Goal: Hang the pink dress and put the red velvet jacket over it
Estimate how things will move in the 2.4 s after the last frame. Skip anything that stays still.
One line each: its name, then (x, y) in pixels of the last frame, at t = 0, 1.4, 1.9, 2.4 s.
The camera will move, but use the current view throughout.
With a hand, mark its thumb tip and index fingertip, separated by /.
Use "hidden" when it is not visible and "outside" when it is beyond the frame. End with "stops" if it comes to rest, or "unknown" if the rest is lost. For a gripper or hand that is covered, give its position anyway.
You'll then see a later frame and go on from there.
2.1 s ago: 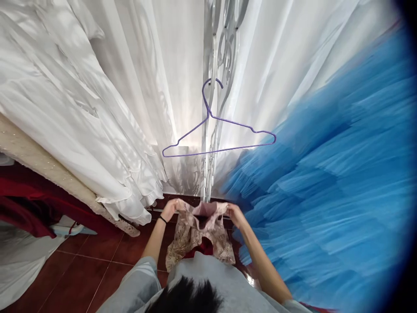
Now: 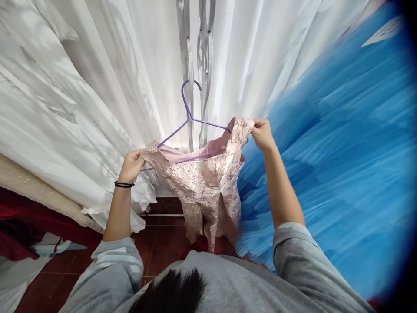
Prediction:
pink brocade dress: (205, 191) (197, 191) stops
red velvet jacket: (200, 244) (200, 244) (200, 235) (199, 226)
left hand: (152, 152)/(145, 159) (182, 214)/(184, 213) unknown

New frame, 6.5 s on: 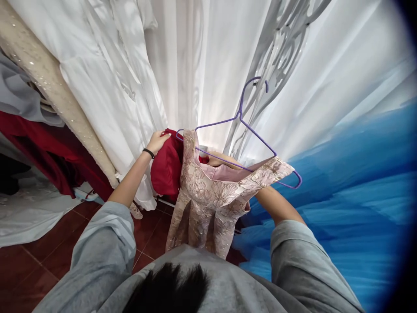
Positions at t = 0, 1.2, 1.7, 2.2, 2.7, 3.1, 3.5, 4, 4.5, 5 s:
red velvet jacket: (168, 165) (215, 160) (206, 159) (230, 157) (227, 162) (224, 166) (226, 171) (232, 166) stops
left hand: (175, 135)/(172, 138) (194, 139)/(191, 138) (201, 125)/(201, 132) (197, 138)/(186, 142) (193, 142)/(182, 146) unknown
right hand: (203, 165)/(205, 163) (237, 166)/(241, 161) unknown

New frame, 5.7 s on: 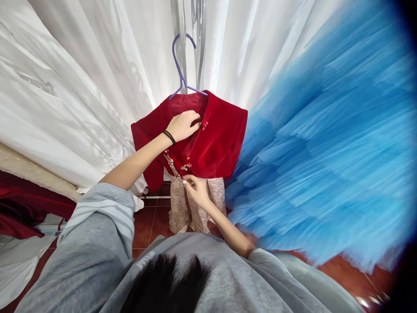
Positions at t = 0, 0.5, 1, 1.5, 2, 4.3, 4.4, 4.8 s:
pink brocade dress: (190, 209) (190, 209) (190, 209) (190, 209) (190, 209) (185, 182) (180, 181) (184, 176)
red velvet jacket: (194, 141) (195, 140) (197, 144) (195, 143) (185, 143) (231, 195) (228, 198) (211, 209)
left hand: (198, 124)/(197, 125) (180, 130)/(181, 137) (162, 122)/(161, 123) (145, 121)/(144, 120) (142, 134)/(134, 127) (159, 169)/(164, 174) (155, 169)/(163, 172) (154, 165)/(161, 164)
right hand: (188, 180)/(186, 178) (212, 181)/(213, 185) (212, 185)/(214, 188) (232, 115)/(232, 113) (230, 114)/(232, 108) (241, 182)/(237, 183) unknown

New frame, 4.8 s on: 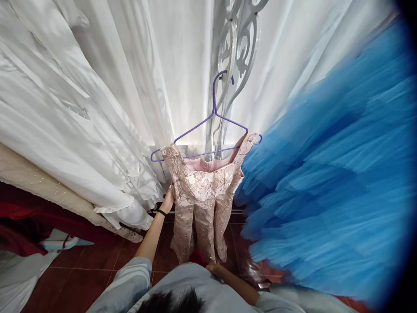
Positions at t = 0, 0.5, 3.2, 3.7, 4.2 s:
pink brocade dress: (204, 197) (207, 196) hidden (193, 210) (195, 199)
red velvet jacket: (235, 236) (207, 261) hidden hidden hidden
left hand: (172, 185)/(178, 182) (142, 144)/(158, 142) unknown

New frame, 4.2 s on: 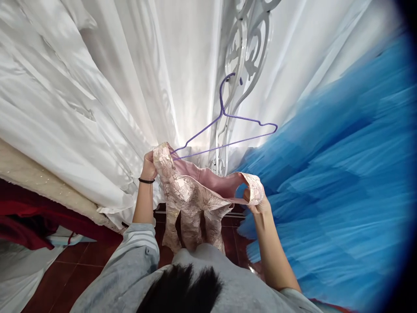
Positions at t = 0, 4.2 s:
pink brocade dress: (197, 204) (208, 191)
left hand: (164, 154)/(163, 148) (205, 244)/(209, 239)
right hand: (247, 185)/(244, 176) (212, 220)/(212, 223)

